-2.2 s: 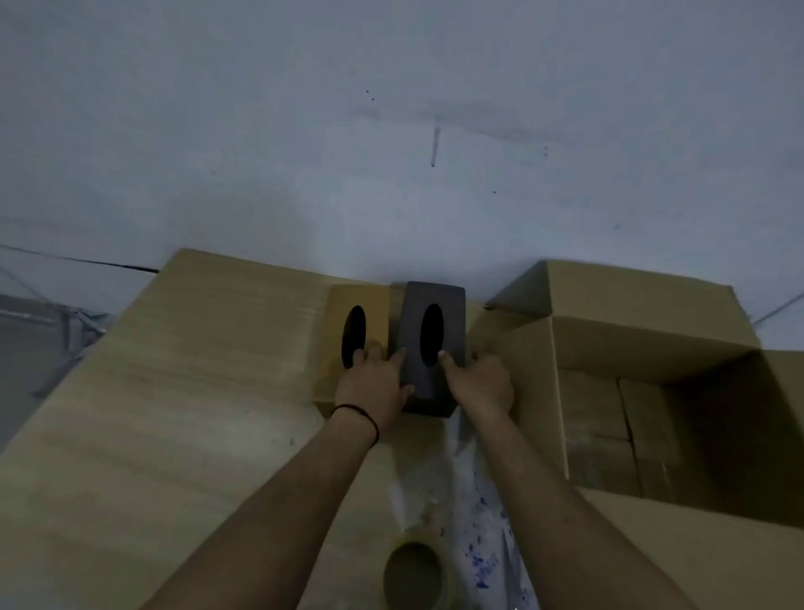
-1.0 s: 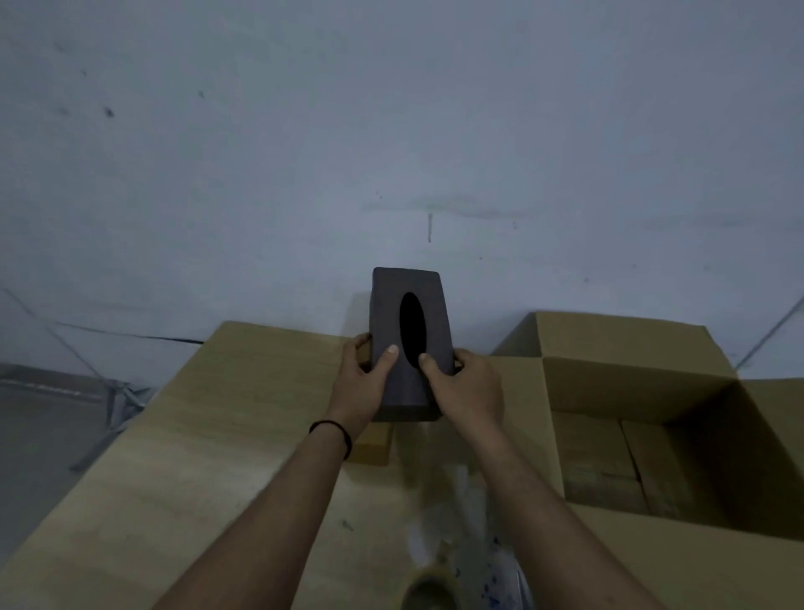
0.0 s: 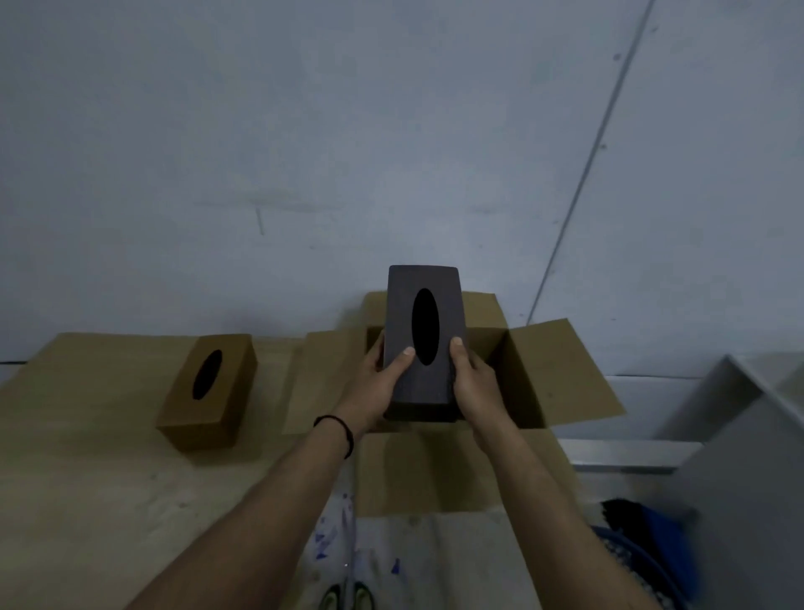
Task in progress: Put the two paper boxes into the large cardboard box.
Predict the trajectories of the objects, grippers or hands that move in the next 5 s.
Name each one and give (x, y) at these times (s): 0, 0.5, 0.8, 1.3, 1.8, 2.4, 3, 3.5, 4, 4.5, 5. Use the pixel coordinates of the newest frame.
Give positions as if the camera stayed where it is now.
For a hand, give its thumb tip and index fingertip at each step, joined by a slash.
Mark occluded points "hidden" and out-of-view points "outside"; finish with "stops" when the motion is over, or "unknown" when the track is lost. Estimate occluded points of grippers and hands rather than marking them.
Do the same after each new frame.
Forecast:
dark gray tissue box: (425, 340) (482, 370) (482, 394) stops
tan tissue box: (210, 390) (210, 390) (210, 390) (210, 390) (210, 390) (210, 390) (187, 374) (219, 313) (390, 328) (404, 376) (391, 397)
left hand: (418, 349)/(406, 333) (491, 374)/(464, 363) (492, 402)/(471, 395) (488, 404)/(470, 394) (376, 353)/(369, 358) (177, 387)/(154, 386) (180, 390)/(168, 409) (209, 324)/(201, 344) (339, 360)/(330, 353) (348, 372)/(356, 372) (349, 373)/(354, 372)
right hand: (455, 339)/(440, 345) (542, 359)/(531, 373) (535, 386)/(529, 390) (523, 395)/(530, 380) (401, 359)/(402, 352) (211, 380)/(220, 382) (192, 382)/(213, 372) (223, 317)/(268, 311) (406, 331)/(413, 332) (420, 373)/(429, 377) (400, 398)/(407, 408)

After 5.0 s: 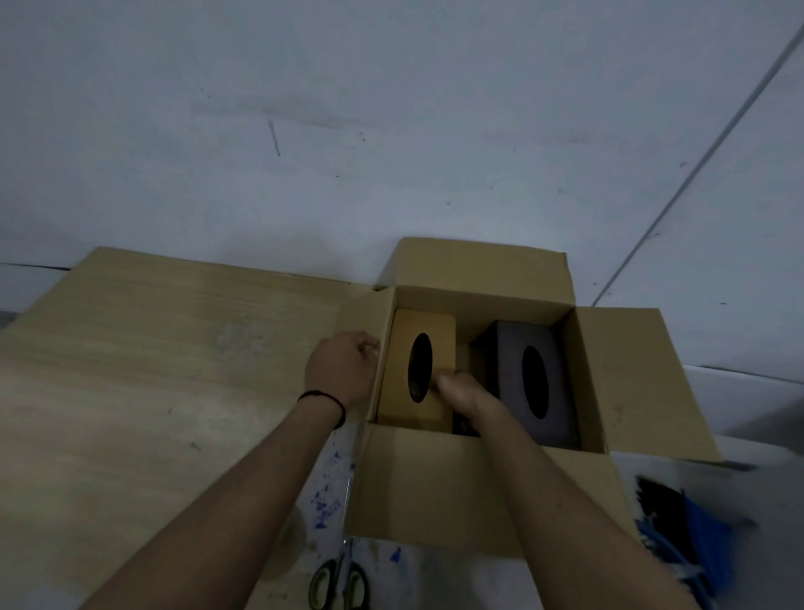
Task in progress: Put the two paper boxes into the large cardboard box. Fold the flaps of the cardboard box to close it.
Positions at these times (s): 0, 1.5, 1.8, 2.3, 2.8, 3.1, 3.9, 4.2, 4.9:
large cardboard box: (480, 380) (494, 389) (485, 389) (480, 393) (479, 383) (480, 370) (489, 359) stops
left hand: (369, 343)/(376, 340) (454, 525)/(439, 428) (423, 565)/(430, 437) (412, 538)/(430, 455) (420, 358)/(408, 350) (439, 364)/(429, 341) (481, 285)/(493, 251) (478, 276)/(451, 238) (444, 285)/(403, 224)
right hand: (428, 376)/(436, 383) (548, 475)/(608, 460) (547, 446)/(594, 433) (464, 447)/(517, 433) (501, 380)/(518, 365) (502, 399)/(506, 394) (491, 388)/(485, 358) stops

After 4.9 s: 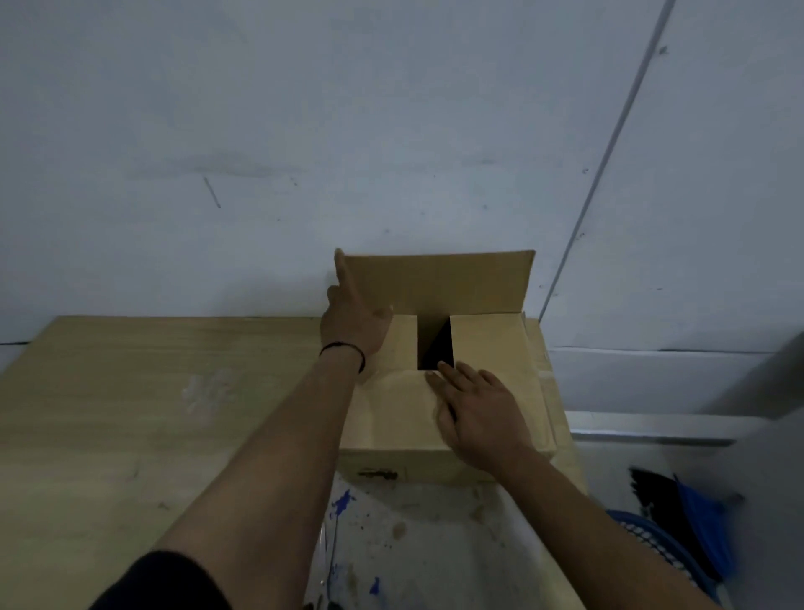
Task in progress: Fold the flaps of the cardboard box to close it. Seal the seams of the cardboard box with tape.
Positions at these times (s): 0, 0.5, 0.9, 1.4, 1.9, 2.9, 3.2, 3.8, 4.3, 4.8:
large cardboard box: (437, 375) (437, 388) (435, 393) (443, 397) stops
roll of clear tape: hidden hidden hidden hidden (209, 576) (185, 528) (272, 446) (462, 340) (450, 351) (452, 356)
left hand: (387, 310)/(339, 258) (357, 385)/(353, 365) (357, 401)/(353, 386) outside outside/(207, 592) (174, 560)/(189, 507) (265, 459)/(267, 421) (469, 337)/(462, 328) (466, 322)/(452, 334) (472, 333)/(452, 333)
right hand: (439, 405)/(433, 376) (439, 406)/(442, 368) (419, 417)/(427, 398) (269, 580)/(278, 567) (259, 608)/(272, 542) (229, 521)/(227, 549) (318, 438)/(312, 453) (494, 343)/(492, 357) (488, 348)/(487, 364) (490, 354)/(493, 367)

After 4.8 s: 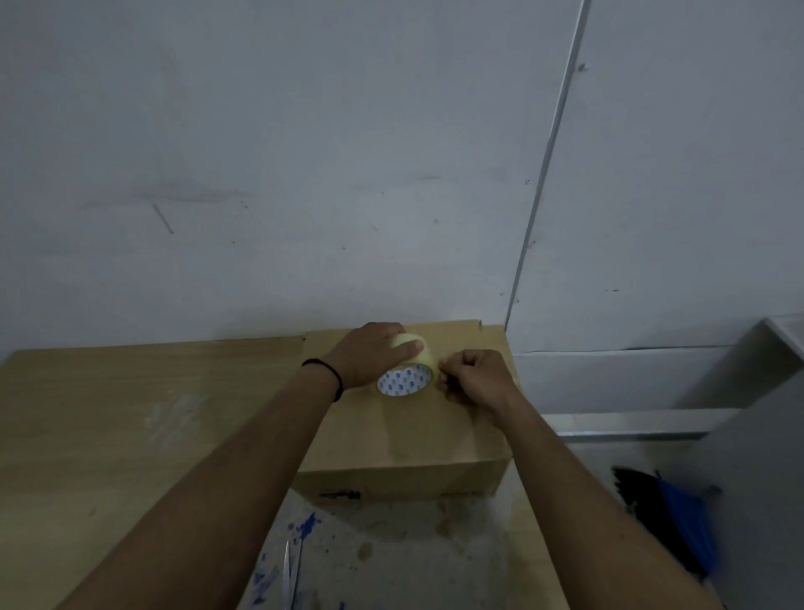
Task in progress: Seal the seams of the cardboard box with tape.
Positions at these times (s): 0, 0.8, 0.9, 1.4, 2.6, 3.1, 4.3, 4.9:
large cardboard box: (402, 409) (402, 409) (402, 409) (402, 409) (402, 409) (402, 409) (385, 402) (399, 395)
roll of clear tape: (406, 369) (393, 370) (398, 371) (398, 373) (407, 368) (267, 380) (264, 404) (287, 420)
left hand: (421, 345)/(406, 346) (430, 345)/(408, 329) (432, 347)/(412, 330) (437, 349)/(414, 333) (417, 342)/(397, 359) (310, 354)/(273, 364) (283, 395)/(271, 406) (295, 409)/(283, 422)
right hand: (444, 364)/(446, 377) (512, 366)/(511, 369) (518, 371)/(516, 374) (499, 388)/(497, 392) (409, 403)/(462, 357) (395, 408)/(460, 359) (328, 412)/(377, 361) (304, 439)/(337, 369)

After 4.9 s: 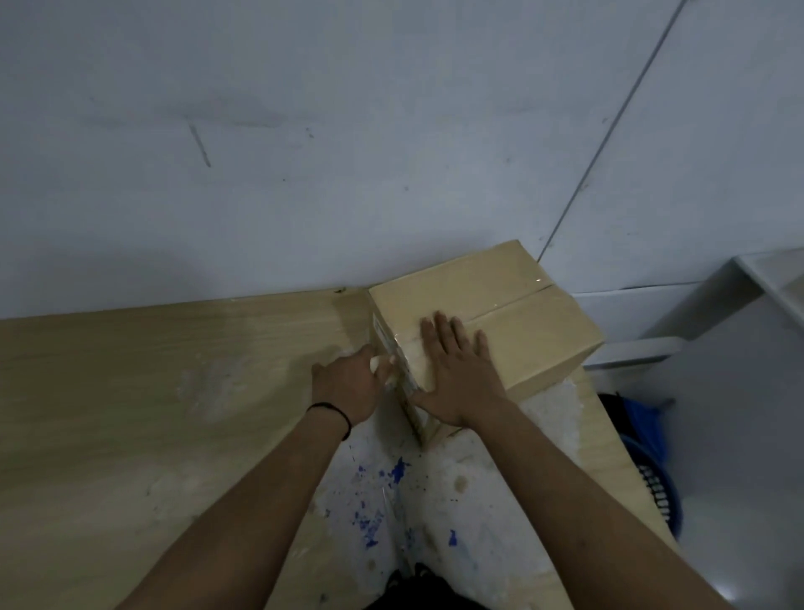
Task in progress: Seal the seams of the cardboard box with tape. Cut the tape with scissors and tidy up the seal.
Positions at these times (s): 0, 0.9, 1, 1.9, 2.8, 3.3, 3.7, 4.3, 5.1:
roll of clear tape: (379, 370) (377, 398) (379, 393) (380, 395) (380, 403) (378, 405) (376, 408) (331, 426) (269, 507)
green-handled scissors: (402, 547) (402, 547) (402, 547) (395, 500) (412, 393) (411, 387) (403, 388) (392, 400) (346, 540)
left hand: (390, 358)/(372, 373) (386, 362)/(384, 359) (390, 358)/(385, 355) (374, 362)/(391, 360) (380, 362)/(388, 370) (382, 362)/(386, 371) (385, 360)/(385, 376) (339, 383)/(337, 397) (280, 550)/(292, 535)
right hand: (408, 386)/(430, 314) (435, 533)/(447, 533) (426, 566)/(441, 566) (388, 531)/(414, 524) (384, 395)/(425, 418) (388, 392)/(429, 397) (377, 395)/(420, 406) (370, 404)/(409, 389) (332, 579)/(351, 549)

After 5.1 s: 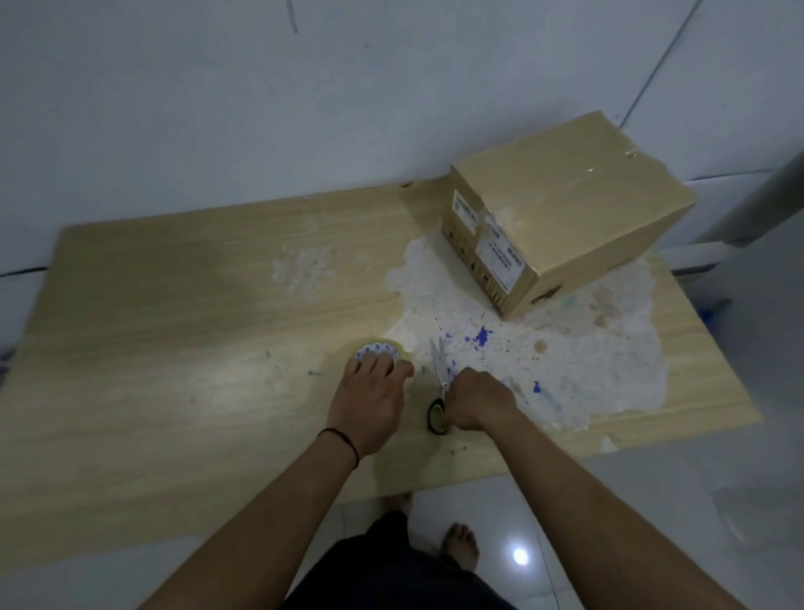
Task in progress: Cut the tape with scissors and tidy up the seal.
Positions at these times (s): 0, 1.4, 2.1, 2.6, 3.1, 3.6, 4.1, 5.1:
large cardboard box: (565, 209) (565, 209) (565, 209) (563, 207) (551, 209) (542, 214) (541, 213) (490, 211)
roll of clear tape: (378, 358) (372, 392) (376, 405) (379, 413) stops
green-handled scissors: (441, 390) (440, 388) (440, 372) stops
left hand: (397, 385)/(404, 376) (419, 418)/(405, 373) (494, 239)/(483, 225) (527, 204)/(505, 177) (516, 200)/(475, 190) (502, 195)/(476, 227) (499, 199)/(480, 229) (484, 224)/(434, 249)
right hand: (440, 409)/(451, 390) (454, 413)/(450, 419) (553, 243)/(540, 225) (593, 208)/(570, 191) (583, 195)/(574, 165) (601, 171)/(634, 134) (623, 160)/(617, 171) (589, 162)/(590, 160)

